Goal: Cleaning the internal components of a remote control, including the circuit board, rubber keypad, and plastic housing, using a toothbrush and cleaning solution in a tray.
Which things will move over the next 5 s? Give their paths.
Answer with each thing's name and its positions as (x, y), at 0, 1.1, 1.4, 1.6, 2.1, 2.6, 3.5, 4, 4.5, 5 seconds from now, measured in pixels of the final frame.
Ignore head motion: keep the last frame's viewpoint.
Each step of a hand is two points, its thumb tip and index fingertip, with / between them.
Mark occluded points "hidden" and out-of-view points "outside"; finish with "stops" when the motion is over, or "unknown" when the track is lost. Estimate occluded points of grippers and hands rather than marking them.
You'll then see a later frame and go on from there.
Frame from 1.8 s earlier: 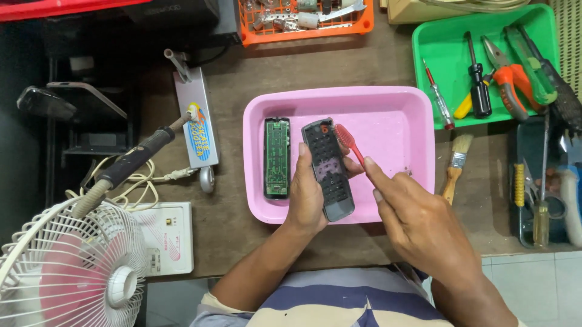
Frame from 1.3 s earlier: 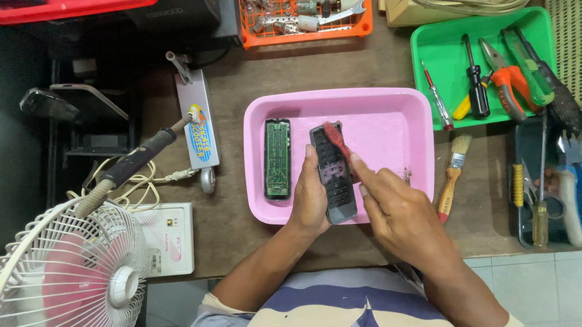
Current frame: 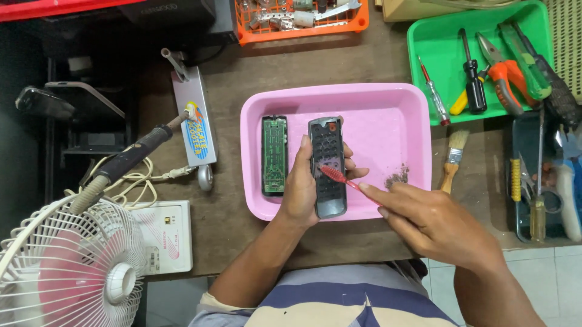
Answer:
red toothbrush: (358, 187) (360, 133) (359, 130) (359, 131) (365, 136) (362, 143) (492, 127) (485, 127) (491, 139) (499, 153)
dark gray plastic remote housing: (328, 168) (336, 177) (338, 179) (339, 178) (340, 179) (341, 180) (336, 171) (335, 169) (342, 152) (336, 137)
black rubber keypad: (328, 161) (337, 169) (340, 171) (341, 170) (343, 171) (341, 173) (427, 147) (426, 144) (434, 154) (442, 166)
left hand: (305, 138)/(346, 147) (322, 145)/(339, 141) (329, 148)/(343, 142) (330, 147)/(344, 142) (332, 148)/(348, 144) (329, 145)/(348, 144) (318, 137)/(356, 144) (317, 138)/(351, 143) (327, 128)/(337, 124) (328, 112)/(328, 96)
right hand: (388, 214)/(362, 189) (359, 147)/(355, 135) (359, 145)/(362, 139) (363, 144)/(363, 142) (365, 145)/(368, 145) (365, 154)/(361, 151) (467, 144)/(474, 135) (462, 140)/(468, 132) (468, 150)/(475, 143) (477, 164)/(481, 157)

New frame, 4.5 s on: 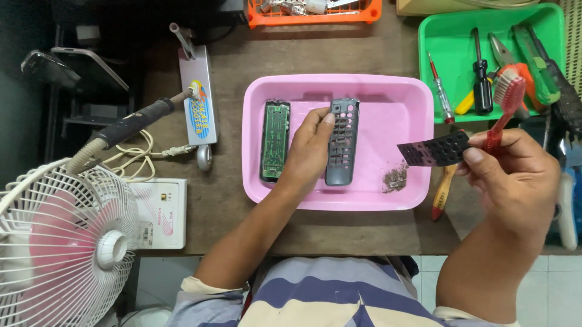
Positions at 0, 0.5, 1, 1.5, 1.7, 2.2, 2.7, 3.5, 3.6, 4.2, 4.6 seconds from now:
red toothbrush: (494, 138) (500, 152) (488, 151) (465, 133) (457, 140) (432, 191) (436, 169) (468, 127) (440, 132) (412, 145) (402, 161)
dark gray plastic remote housing: (343, 142) (338, 127) (329, 118) (329, 118) (329, 118) (329, 118) (329, 118) (329, 118) (329, 118) (329, 118) (320, 108)
black rubber keypad: (435, 151) (442, 163) (434, 165) (388, 146) (380, 145) (360, 168) (369, 174) (403, 133) (390, 132) (353, 112) (355, 117)
left hand: (330, 116)/(340, 114) (332, 101)/(334, 85) (398, 151)/(391, 110) (382, 141)/(407, 126) (365, 126)/(400, 123) (356, 170)/(374, 149) (361, 181)/(378, 175) (391, 153)/(397, 169) (390, 143)/(402, 147) (355, 136)/(360, 115) (347, 136)/(356, 114)
right hand: (470, 148)/(477, 141) (478, 162)/(482, 155) (466, 164)/(467, 157) (464, 143)/(443, 135) (458, 150)/(440, 147) (436, 203)/(434, 182) (419, 177)/(419, 155) (435, 144)/(443, 139) (414, 148)/(417, 141) (422, 164)/(421, 135) (406, 182)/(405, 151)

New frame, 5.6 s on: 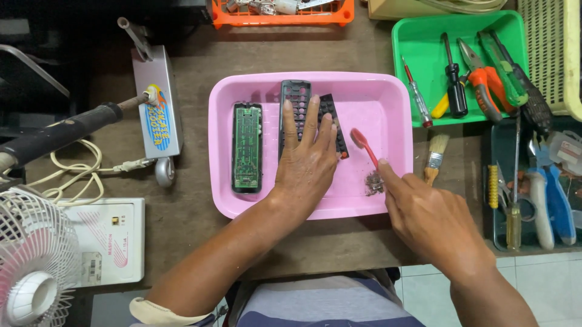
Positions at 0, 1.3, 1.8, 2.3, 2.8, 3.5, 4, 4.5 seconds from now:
red toothbrush: (377, 165) (369, 167) (368, 173) (371, 179) (373, 180) (387, 155) (362, 140) (360, 149)
left hand: (334, 152)/(335, 125) (337, 155)/(336, 124) (338, 154)/(335, 123) (334, 152)/(335, 123) (334, 153)/(335, 122) (338, 155)/(334, 121) (333, 153)/(326, 119) (335, 151)/(325, 117)
right hand: (391, 201)/(380, 163) (387, 195)/(372, 167) (384, 203)/(371, 175) (389, 212)/(374, 181) (392, 212)/(375, 178) (400, 185)/(390, 152) (368, 160)/(362, 138) (373, 170)/(363, 153)

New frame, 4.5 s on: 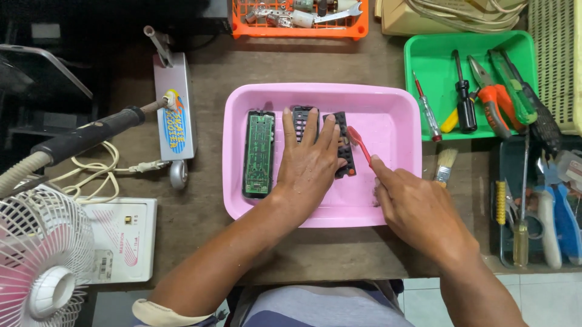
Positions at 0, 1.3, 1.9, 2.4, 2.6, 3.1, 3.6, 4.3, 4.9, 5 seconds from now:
red toothbrush: (370, 160) (370, 138) (371, 143) (374, 145) (385, 145) (379, 148) (381, 156) (377, 179) (383, 191) (383, 183)
right hand: (383, 181)/(373, 164) (384, 158)/(372, 140) (385, 158)/(367, 136) (388, 160)/(371, 138) (394, 157)/(379, 134) (386, 161)/(377, 144) (395, 174)/(376, 146) (396, 207)/(378, 178) (403, 221)/(385, 192) (402, 210)/(382, 179)

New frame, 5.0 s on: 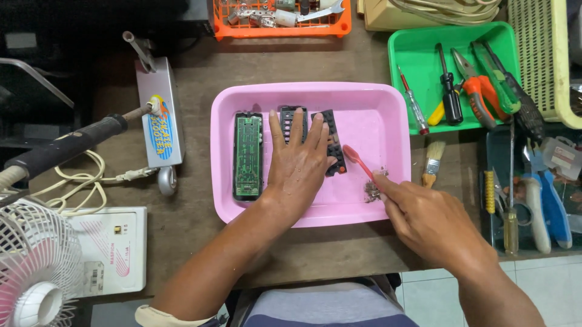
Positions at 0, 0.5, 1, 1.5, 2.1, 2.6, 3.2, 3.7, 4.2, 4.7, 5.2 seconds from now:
red toothbrush: (373, 179) (371, 175) (368, 184) (409, 195) (393, 186) (364, 168) (363, 166) (365, 166) (362, 176) (366, 183) (365, 185)
left hand: (332, 158)/(326, 124) (334, 159)/(325, 124) (333, 158)/(325, 125) (310, 142)/(334, 124) (323, 161)/(335, 139) (323, 164)/(336, 140) (327, 163)/(335, 135) (325, 164)/(336, 137) (322, 161)/(332, 140) (321, 161)/(333, 138) (322, 157)/(332, 142)
right hand: (392, 204)/(372, 175) (390, 200)/(371, 171) (386, 210)/(370, 182) (419, 214)/(408, 187) (402, 212)/(394, 181) (378, 205)/(367, 170) (382, 203)/(367, 167) (381, 198)/(367, 168) (379, 209)/(361, 175) (387, 215)/(369, 186) (385, 217)/(368, 185)

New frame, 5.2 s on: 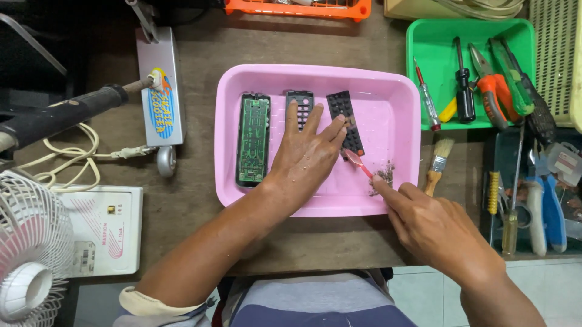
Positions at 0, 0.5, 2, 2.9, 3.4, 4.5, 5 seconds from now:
red toothbrush: (372, 177) (372, 186) (375, 184) (414, 176) (418, 169) (418, 165) (410, 172)
black rubber keypad: (346, 124) (347, 124) (346, 124) (342, 121) (343, 151) (354, 142) (350, 130)
left hand: (330, 146)/(340, 131) (325, 149)/(341, 129) (324, 146)/(341, 129) (332, 140)/(339, 140) (340, 166)/(343, 178) (331, 126)/(339, 131) (325, 118)/(332, 117)
right hand: (390, 211)/(374, 178) (388, 222)/(369, 180) (397, 214)/(377, 184) (421, 195)/(416, 164) (429, 187)/(420, 162) (426, 183)/(420, 155) (420, 192)/(411, 165)

